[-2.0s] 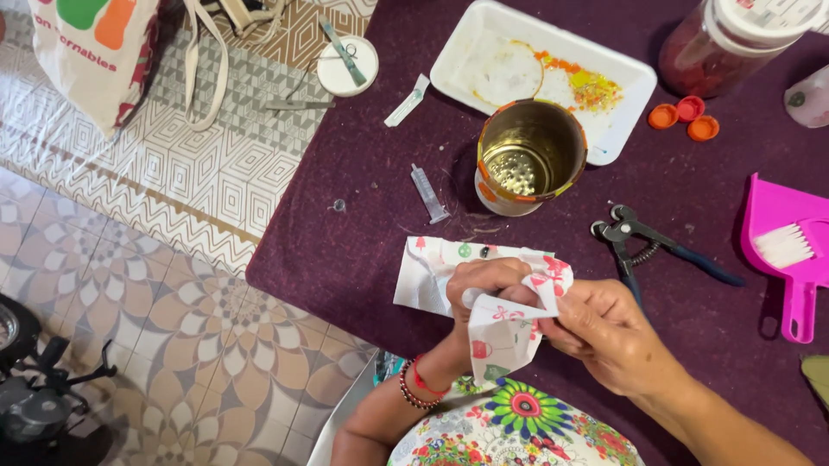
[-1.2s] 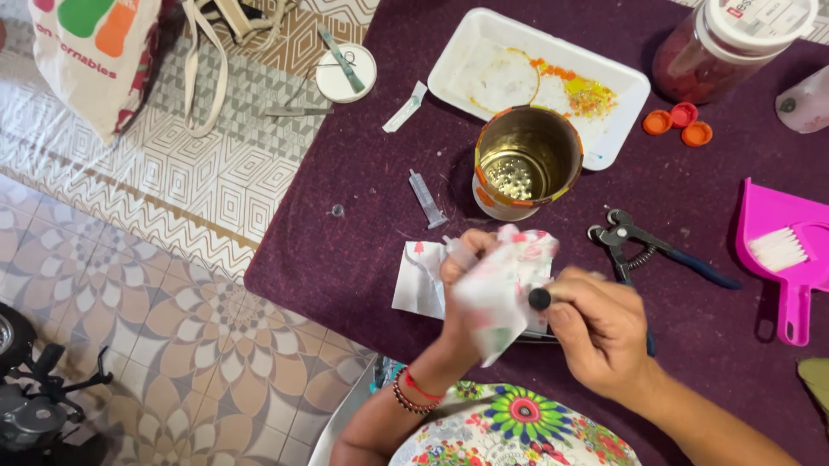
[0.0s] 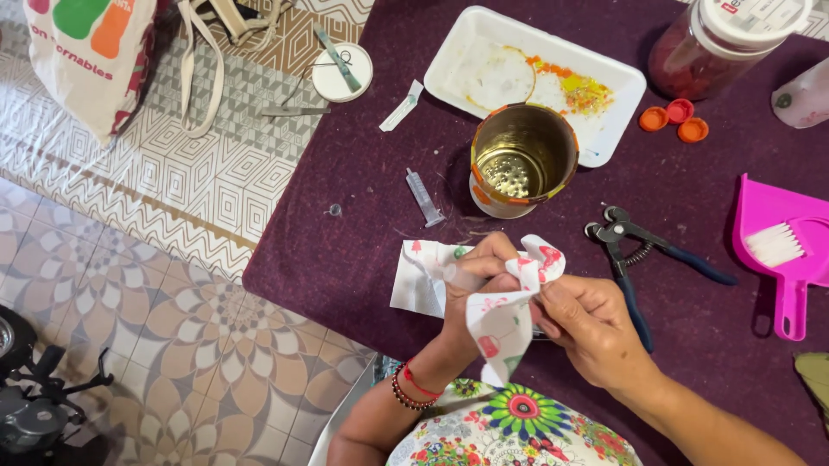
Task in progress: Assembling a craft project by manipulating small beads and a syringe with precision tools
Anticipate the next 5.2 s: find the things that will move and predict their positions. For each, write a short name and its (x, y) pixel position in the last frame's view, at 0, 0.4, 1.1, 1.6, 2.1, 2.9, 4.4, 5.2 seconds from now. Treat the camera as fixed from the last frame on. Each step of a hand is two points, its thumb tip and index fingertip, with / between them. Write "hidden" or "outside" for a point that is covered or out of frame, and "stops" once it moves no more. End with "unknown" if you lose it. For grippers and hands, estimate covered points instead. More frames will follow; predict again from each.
crumpled printed paper napkin: (512, 304) (515, 259) (655, 178) stops
large clear syringe barrel: (457, 274) (454, 264) (504, 248) (471, 251) (488, 262) (476, 262) (468, 262) (457, 274)
clear syringe plunger: hidden (592, 298) (744, 164) (649, 205) (545, 306) hidden hidden hidden
black rubber plunger tip: hidden (586, 282) hidden hidden (525, 296) (517, 294) (513, 302) (501, 298)
left hand: (514, 276)/(526, 288) (510, 236)/(497, 246) (521, 268)/(516, 209) (461, 219)/(484, 242) (474, 219)/(557, 220) (488, 232)/(560, 250) (503, 246)/(487, 256) (478, 260)/(536, 275)
right hand: (549, 288)/(562, 335) (535, 331)/(579, 321) (659, 164)/(687, 183) (681, 209)/(650, 182) (534, 296)/(541, 296) (519, 306)/(526, 295) (517, 322)/(521, 311) (514, 304)/(512, 296)

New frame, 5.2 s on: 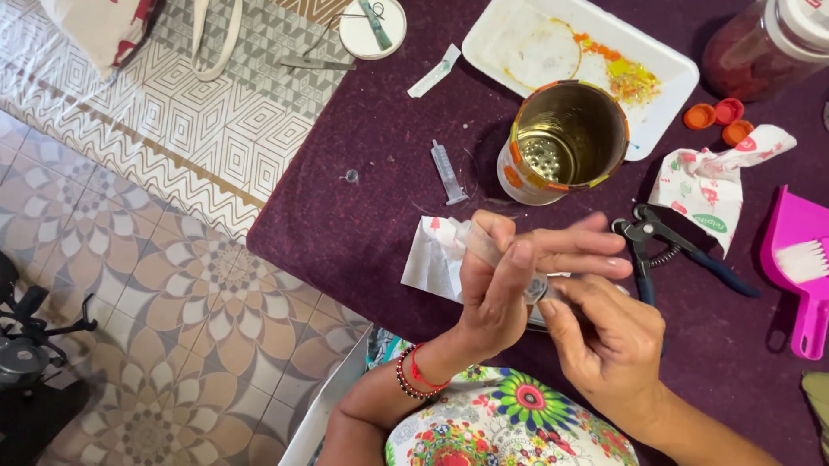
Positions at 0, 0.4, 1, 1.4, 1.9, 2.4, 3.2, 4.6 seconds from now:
large clear syringe barrel: (499, 259) (498, 270) (499, 255) (502, 260) (508, 241) (491, 235) (501, 244) (501, 240)
clear syringe plunger: hidden hidden hidden hidden (553, 315) (548, 272) (569, 281) (554, 287)
black rubber plunger tip: (535, 289) hidden hidden hidden hidden (536, 268) (556, 269) (540, 280)
left hand: (527, 247)/(584, 269) (543, 277)/(597, 261) (539, 241)/(552, 286) (536, 248)/(515, 253) (552, 245)/(533, 249) (512, 228)/(549, 251) (515, 217)/(505, 236) (533, 215)/(509, 241)
right hand: (550, 297)/(547, 287) (550, 297)/(554, 295) (543, 301)/(551, 288) (545, 296)/(556, 291) (553, 292)/(536, 274) (553, 280)/(549, 240) (558, 280)/(571, 281) (551, 299)/(546, 295)

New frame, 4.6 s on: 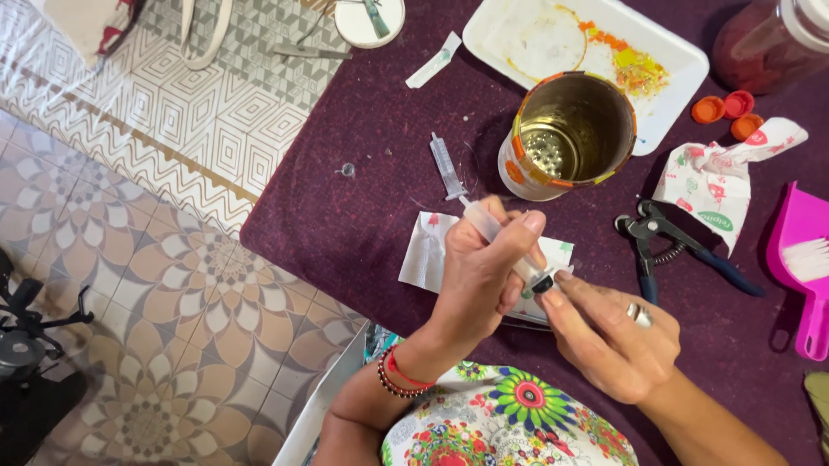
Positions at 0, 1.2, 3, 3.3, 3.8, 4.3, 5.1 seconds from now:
large clear syringe barrel: (503, 241) (497, 244) (453, 239) (442, 201) (497, 242) (493, 237) (500, 235)
clear syringe plunger: (557, 290) (548, 288) (566, 247) (581, 236) (543, 270) (547, 280) (540, 278)
black rubber plunger tip: (543, 283) (535, 282) hidden (521, 216) stops
left hand: (536, 215)/(511, 242) (526, 221)/(513, 247) (495, 217)/(482, 243) (462, 174)/(455, 194) (513, 207)/(503, 234) (523, 221)/(500, 237) (537, 215)/(503, 223)
right hand: (554, 303)/(549, 299) (550, 305)/(535, 287) (581, 245)/(581, 252) (594, 237)/(589, 229) (547, 283)/(545, 275) (544, 288)/(553, 278) (535, 292)/(546, 278)

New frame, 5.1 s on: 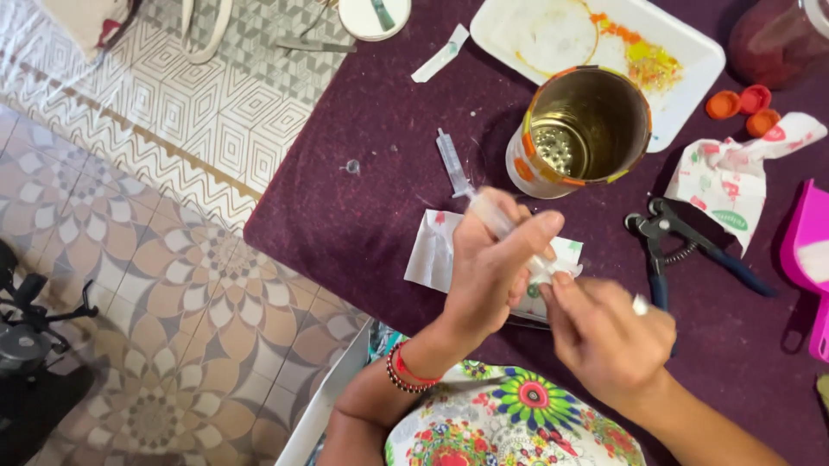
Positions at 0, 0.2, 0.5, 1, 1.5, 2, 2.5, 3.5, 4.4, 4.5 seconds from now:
large clear syringe barrel: (508, 233) (501, 221) (455, 173) (544, 203) (476, 198) (459, 200) (463, 180) (489, 211) (506, 231) (504, 232)
clear syringe plunger: (549, 277) (564, 307) (646, 241) (589, 221) (585, 220) (556, 206) (586, 283) (552, 286) (556, 309) (555, 312)
black rubber plunger tip: (529, 213) (529, 213) (529, 213) hidden hidden hidden (523, 228) (528, 275) (535, 303) (536, 307)
painted tin can: (582, 129) (582, 129) (582, 129) (582, 129) (550, 133) (552, 104) (583, 85) stops
left hand: (546, 212)/(511, 220) (519, 192)/(503, 196) (482, 179)/(460, 198) (539, 221)/(523, 211) (491, 225)/(482, 222) (476, 230)/(466, 221) (518, 228)/(480, 227) (530, 266)/(495, 250) (537, 304)/(503, 274) (534, 318)/(501, 279)
right hand: (544, 291)/(556, 277) (548, 319)/(542, 258) (629, 262)/(631, 226) (598, 232)/(585, 215) (593, 238)/(586, 226) (559, 216)/(553, 214) (576, 272)/(582, 242) (552, 289)/(563, 268) (555, 311)/(566, 296) (554, 318)/(563, 302)

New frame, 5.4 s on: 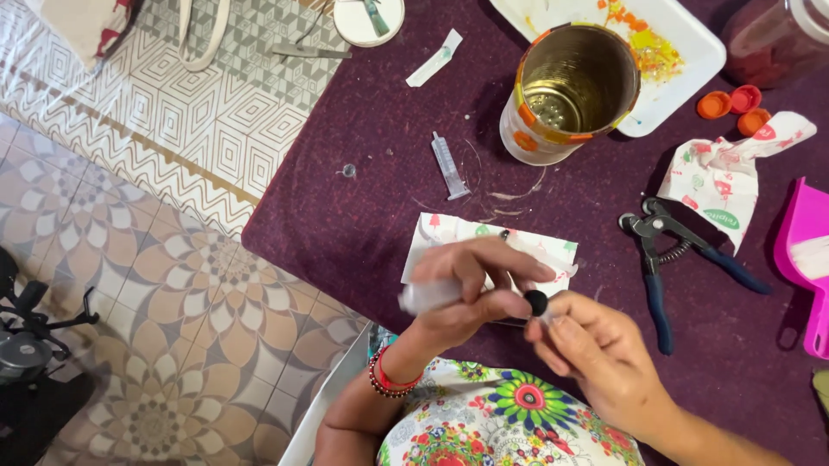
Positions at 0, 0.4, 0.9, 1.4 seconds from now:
large clear syringe barrel: (437, 294) (457, 351) (515, 414) (465, 340)
clear syringe plunger: (551, 320) (572, 331) (572, 332) (574, 323)
black rubber plunger tip: (535, 303) (548, 308) (557, 306) (565, 305)
left hand: (524, 303)/(467, 297) (552, 321)/(507, 317) (531, 336)/(508, 354) (561, 329)/(551, 318)
right hand: (558, 324)/(537, 344) (563, 331)/(579, 310) (565, 329)/(576, 311) (586, 335)/(582, 314)

